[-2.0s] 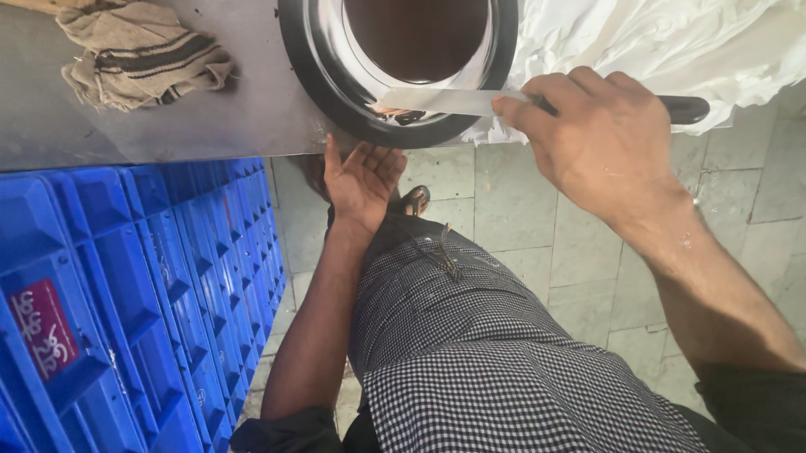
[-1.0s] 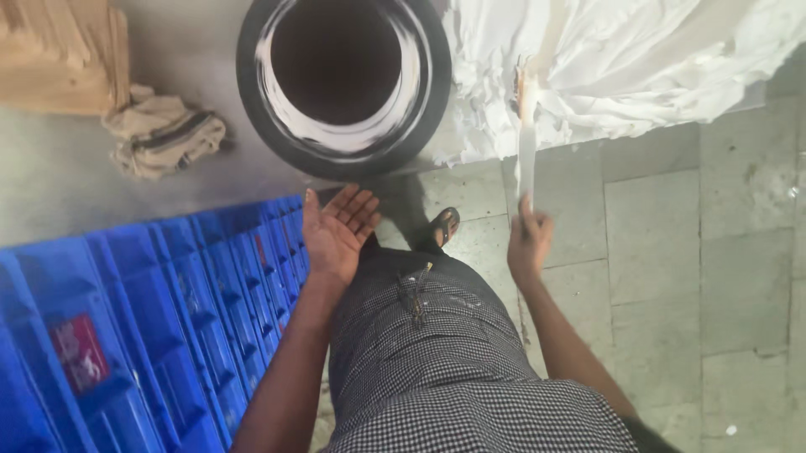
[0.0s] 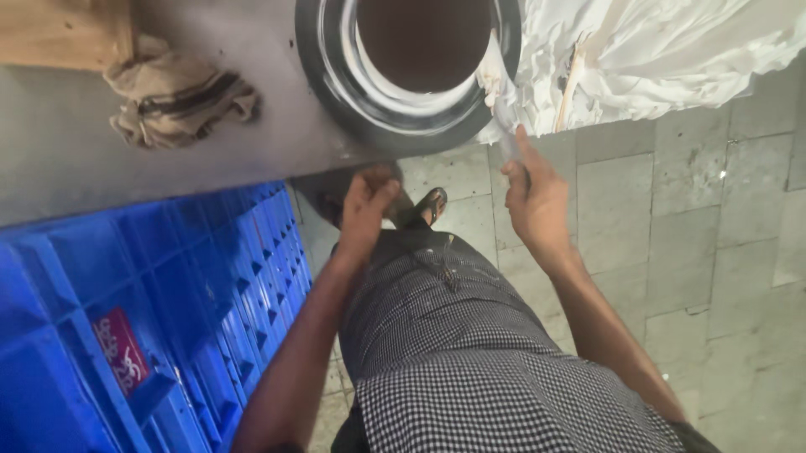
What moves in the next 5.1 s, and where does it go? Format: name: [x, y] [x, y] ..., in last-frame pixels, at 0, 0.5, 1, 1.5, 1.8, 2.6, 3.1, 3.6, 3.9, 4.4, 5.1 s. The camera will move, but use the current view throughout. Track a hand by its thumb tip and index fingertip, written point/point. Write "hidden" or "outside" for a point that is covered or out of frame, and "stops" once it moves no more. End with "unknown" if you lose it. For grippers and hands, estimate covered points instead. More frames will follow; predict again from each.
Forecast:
long metal icing spatula with black handle: [510, 126] [522, 137] [600, 169] [389, 61] [409, 87] [512, 129] [547, 143] [548, 203] [669, 80] [639, 46] [505, 76]
black round cake turntable: [408, 45] [408, 45] [407, 43] [408, 44] [407, 45] [402, 45] [407, 40] [411, 25] stops
red square cake board: hidden hidden hidden hidden hidden hidden hidden hidden outside [333, 368] [309, 214]
left hand: [395, 189]/[391, 177] [397, 195]/[401, 190] [407, 161]/[401, 155] [437, 139]/[432, 141] [222, 40]/[235, 21] [294, 105]/[330, 101] [360, 145]/[365, 151] unknown
right hand: [512, 167]/[520, 128] [517, 163]/[529, 135] [599, 189]/[594, 202] [453, 40]/[398, 10] [479, 60]/[476, 50] [553, 97]/[546, 87] [553, 174]/[555, 148] [538, 227]/[549, 203] [629, 150]/[644, 117] [640, 93]/[627, 73] [512, 101]/[511, 68]

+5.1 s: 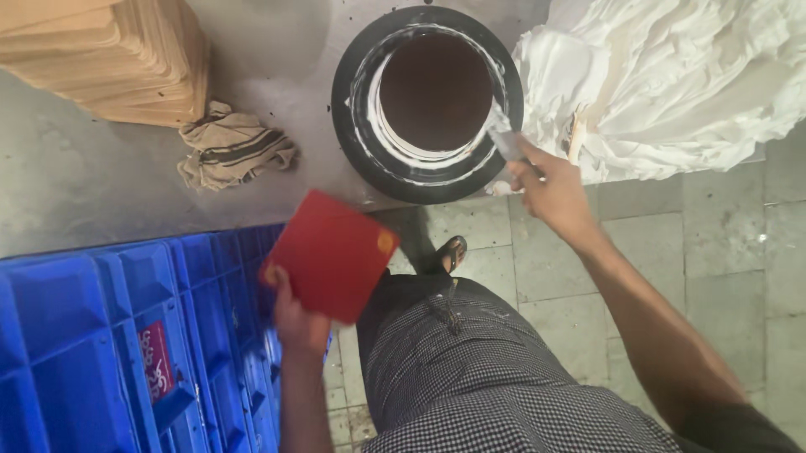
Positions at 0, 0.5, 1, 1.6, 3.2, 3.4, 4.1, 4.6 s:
long metal icing spatula with black handle: [509, 145] [447, 162] [377, 252] [561, 191] hidden [548, 15] [495, 147] [430, 124]
black round cake turntable: [427, 106] [427, 106] [427, 106] [427, 106] [427, 106] [427, 106] [409, 99] [404, 97]
chocolate-topped cake with white sides: [435, 94] [412, 98] [310, 216] [260, 194] outside outside hidden hidden
red square cake board: [330, 255] [333, 170] [303, 247] [295, 199] outside outside hidden hidden
left hand: [278, 271]/[299, 248] [271, 180]/[312, 150] [211, 271]/[261, 216] [226, 225]/[248, 193] outside outside [372, 142]/[369, 136] outside
right hand: [514, 166]/[515, 138] [454, 178]/[456, 151] [391, 262]/[385, 246] [587, 205]/[558, 192] unknown

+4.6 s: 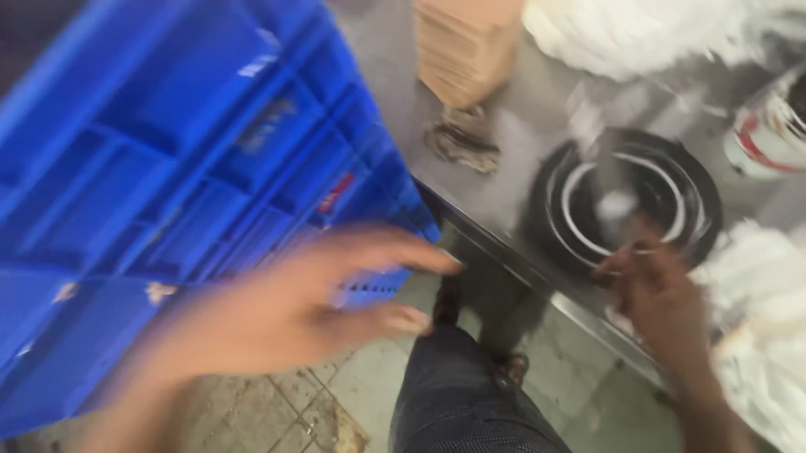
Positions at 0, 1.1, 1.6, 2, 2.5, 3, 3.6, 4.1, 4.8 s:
long metal icing spatula with black handle: [620, 220] hidden hidden hidden [666, 271] [602, 289] [739, 389] [633, 359] [703, 404]
round dark chocolate sponge cake: hidden hidden hidden hidden [524, 182] [600, 179] [620, 201] stops
left hand: [405, 343]/[442, 270] outside outside unknown

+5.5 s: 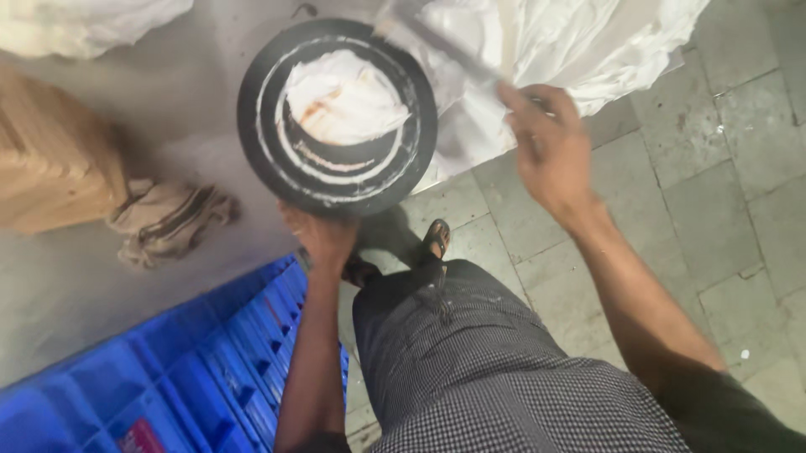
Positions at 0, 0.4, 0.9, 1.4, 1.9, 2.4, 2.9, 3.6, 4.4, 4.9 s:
long metal icing spatula with black handle: [479, 73] [467, 102] [489, 180] [471, 160] [467, 183] [532, 168] [414, 143] [415, 142] [410, 144] [401, 170]
left hand: [355, 207]/[325, 182] [353, 185]/[334, 174] [343, 204]/[329, 189] [336, 248]/[309, 231] [344, 256]/[329, 238] [323, 243]/[304, 214] [323, 216]/[318, 205] [254, 186]/[245, 177] [265, 221]/[256, 209] [294, 214]/[307, 213]
right hand: [515, 126]/[499, 94] [497, 133]/[481, 110] [509, 188]/[496, 189] [481, 191]/[479, 162] [484, 194]/[473, 181] [548, 183]/[537, 166] [455, 167]/[438, 143] [454, 172]/[418, 145] [445, 184]/[406, 153] [437, 188]/[406, 169]

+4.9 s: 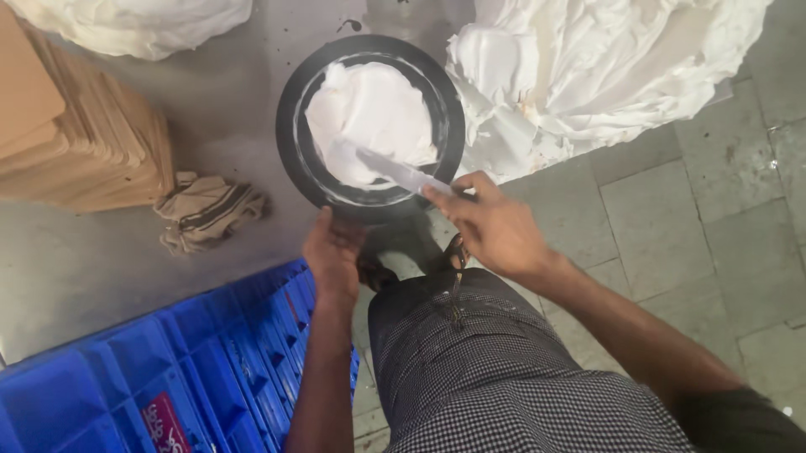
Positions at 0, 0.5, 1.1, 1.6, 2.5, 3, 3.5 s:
long metal icing spatula with black handle: [426, 184] [455, 129] [447, 164] [525, 126] [603, 23] [341, 149] [351, 120]
black round cake turntable: [370, 130] [374, 129] [368, 132] [363, 131] [378, 125] [386, 122] [386, 123]
left hand: [322, 217]/[334, 216] [274, 132]/[285, 139] [396, 241]/[390, 224] [369, 225]/[360, 215] [337, 202]/[346, 199] [341, 192]/[343, 182] [355, 190]/[341, 177]
right hand: [459, 204]/[431, 184] [477, 180]/[461, 166] [485, 200]/[456, 180] [557, 157]/[538, 132] [626, 79]/[618, 74] [388, 122]/[369, 112] [366, 115]/[367, 112]

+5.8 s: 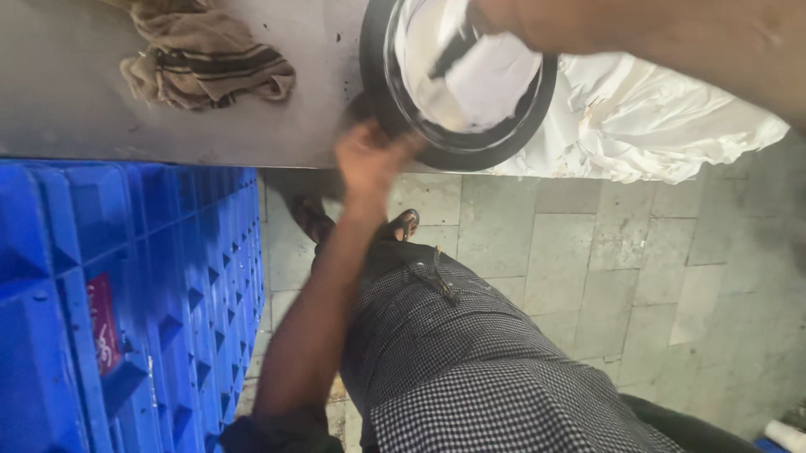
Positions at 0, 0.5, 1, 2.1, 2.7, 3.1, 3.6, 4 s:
long metal icing spatula with black handle: hidden hidden [459, 109] [541, 168] [516, 180] [532, 208] [519, 158] [520, 194]
black round cake turntable: [458, 70] [456, 77] [445, 77] [401, 59] [397, 57] [408, 67] [423, 71] [423, 65]
left hand: [413, 129]/[396, 122] [400, 115]/[389, 98] [307, 1]/outside [336, 174]/[329, 168] [348, 169]/[365, 174] [340, 74]/[353, 84] [436, 228]/[432, 216] [414, 180]/[401, 166]

